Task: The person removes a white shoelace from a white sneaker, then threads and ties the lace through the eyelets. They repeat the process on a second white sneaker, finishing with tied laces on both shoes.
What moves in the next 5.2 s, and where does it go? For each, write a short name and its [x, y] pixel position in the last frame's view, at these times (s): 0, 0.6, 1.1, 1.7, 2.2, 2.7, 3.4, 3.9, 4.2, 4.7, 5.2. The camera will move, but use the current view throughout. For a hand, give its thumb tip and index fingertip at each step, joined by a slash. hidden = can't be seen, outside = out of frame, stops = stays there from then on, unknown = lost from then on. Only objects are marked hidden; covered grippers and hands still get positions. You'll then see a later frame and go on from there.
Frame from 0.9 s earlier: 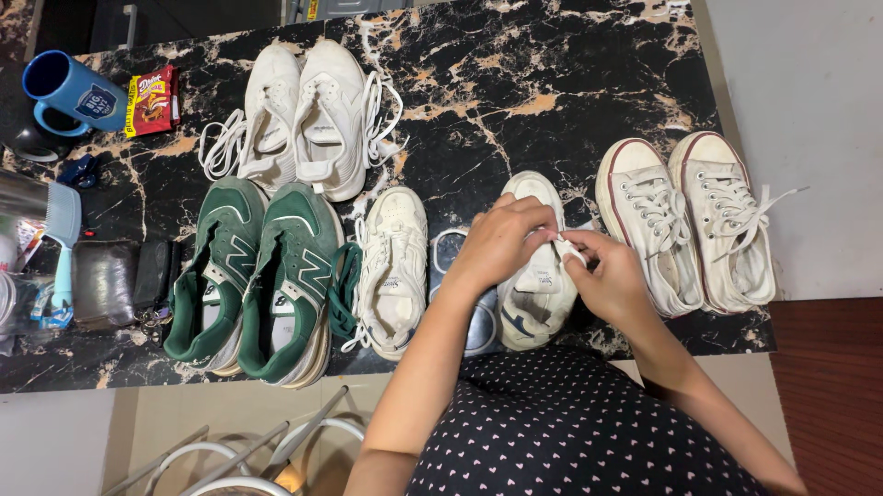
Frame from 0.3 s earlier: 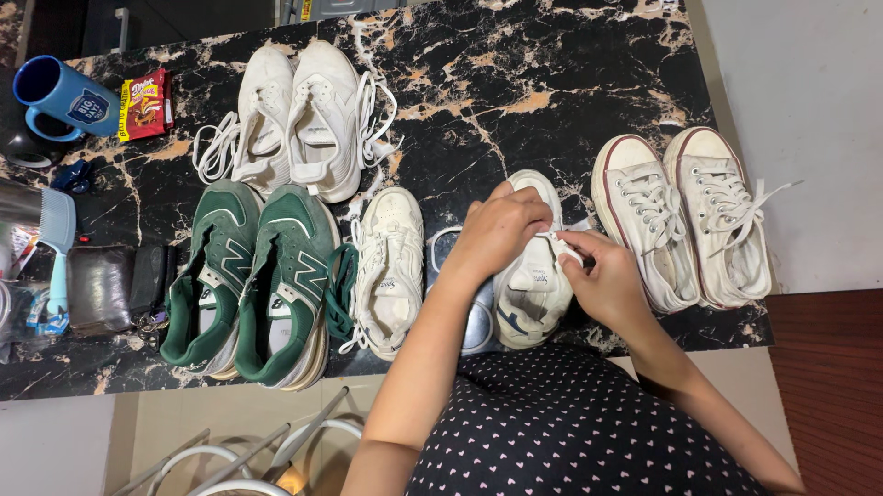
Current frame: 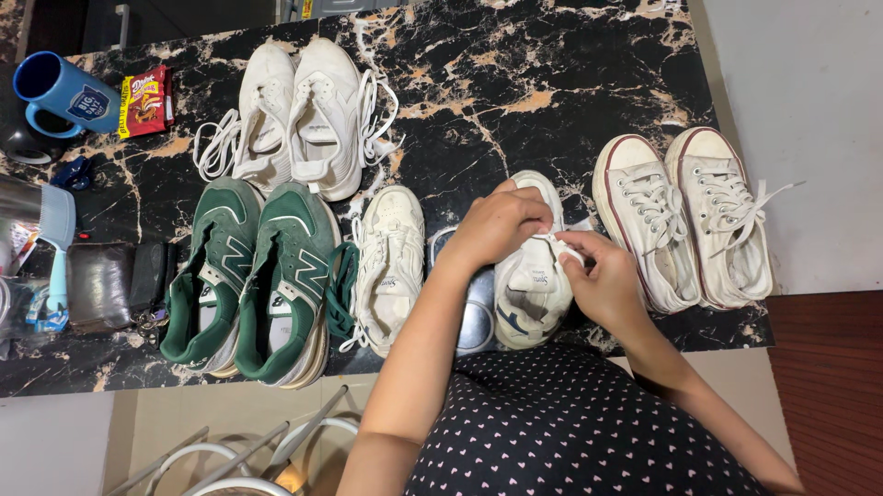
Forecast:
left hand: [543, 229]/[547, 226] [545, 232]/[549, 224] [542, 230]/[557, 224] [549, 226]/[558, 221] [552, 227]/[559, 221] [538, 229]/[542, 223] [544, 243]/[553, 231] [540, 239]/[550, 220] [533, 237]/[541, 218] [525, 262]/[486, 196] [503, 261]/[483, 226]
right hand: [563, 257]/[559, 235] [553, 245]/[559, 241] [560, 244]/[563, 239] [563, 241]/[563, 237] [557, 240]/[558, 237] [554, 243]/[556, 237] [568, 239]/[567, 245] [572, 237]/[579, 240] [702, 299]/[707, 302] [646, 212]/[663, 200] [629, 307]/[638, 310]

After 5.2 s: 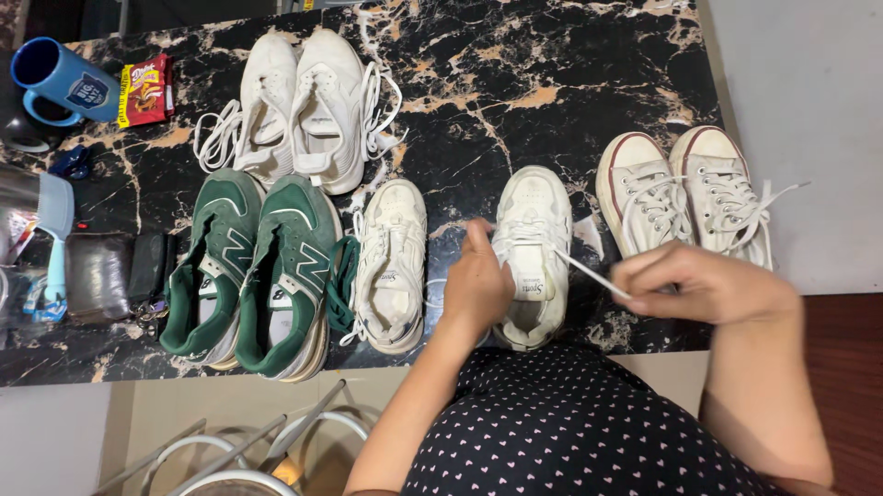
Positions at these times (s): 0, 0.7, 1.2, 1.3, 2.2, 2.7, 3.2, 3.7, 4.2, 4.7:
white shoelace: [549, 248] [545, 241] [534, 235] [533, 233] [538, 240] [546, 243] [545, 244] [551, 239] [549, 240] [556, 246]
left hand: [504, 260]/[485, 224] [516, 235]/[514, 224] [521, 232]/[518, 224] [529, 227]/[526, 221] [533, 227]/[530, 222] [540, 232]/[538, 227] [538, 236]/[537, 231] [542, 239]/[549, 233] [539, 236]/[544, 222] [507, 259]/[495, 247]
right hand: [632, 308]/[642, 311] [552, 221]/[555, 221] [531, 232]/[539, 232] [535, 232]/[543, 234] [538, 247]/[546, 243] [551, 250]/[556, 250] [549, 242]/[546, 251] [570, 253]/[571, 259] [553, 252]/[561, 262] [586, 262]/[594, 264]

